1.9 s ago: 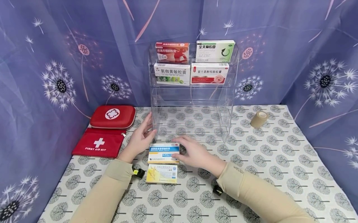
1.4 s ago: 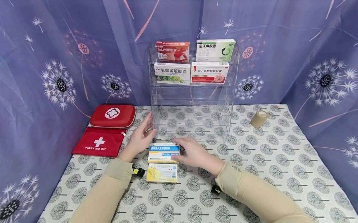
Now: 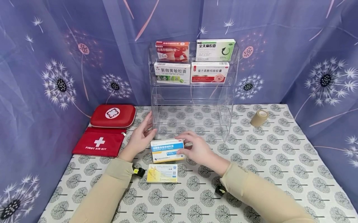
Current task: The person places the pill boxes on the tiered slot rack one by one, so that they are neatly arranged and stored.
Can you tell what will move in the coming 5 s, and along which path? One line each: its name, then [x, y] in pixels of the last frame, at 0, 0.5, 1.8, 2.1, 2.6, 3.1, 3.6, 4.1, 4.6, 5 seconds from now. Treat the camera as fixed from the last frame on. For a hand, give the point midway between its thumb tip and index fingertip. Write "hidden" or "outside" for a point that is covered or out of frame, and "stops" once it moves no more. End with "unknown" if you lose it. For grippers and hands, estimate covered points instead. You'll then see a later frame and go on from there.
blue and white pill box: [168, 151] [174, 133] [179, 85] [176, 87] [173, 92] [173, 94] stops
right hand: [178, 146] [186, 130] [191, 84] [187, 85] [183, 90] [183, 92] [183, 93] [185, 92] [179, 110] [177, 130]

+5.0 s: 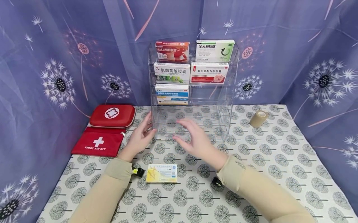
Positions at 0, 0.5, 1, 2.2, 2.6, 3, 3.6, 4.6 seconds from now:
yellow and white pill box: [162, 173] [162, 173] [162, 173] [162, 175] [165, 169] [176, 149] [198, 113] [210, 86]
right hand: [177, 130] [172, 149] [171, 164] [170, 171] [175, 165] [187, 147] [211, 112] [222, 84]

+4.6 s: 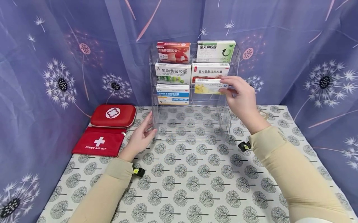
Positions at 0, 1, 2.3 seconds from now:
yellow and white pill box: [211, 87] [208, 95] [207, 96]
right hand: [222, 85] [217, 92] [218, 95]

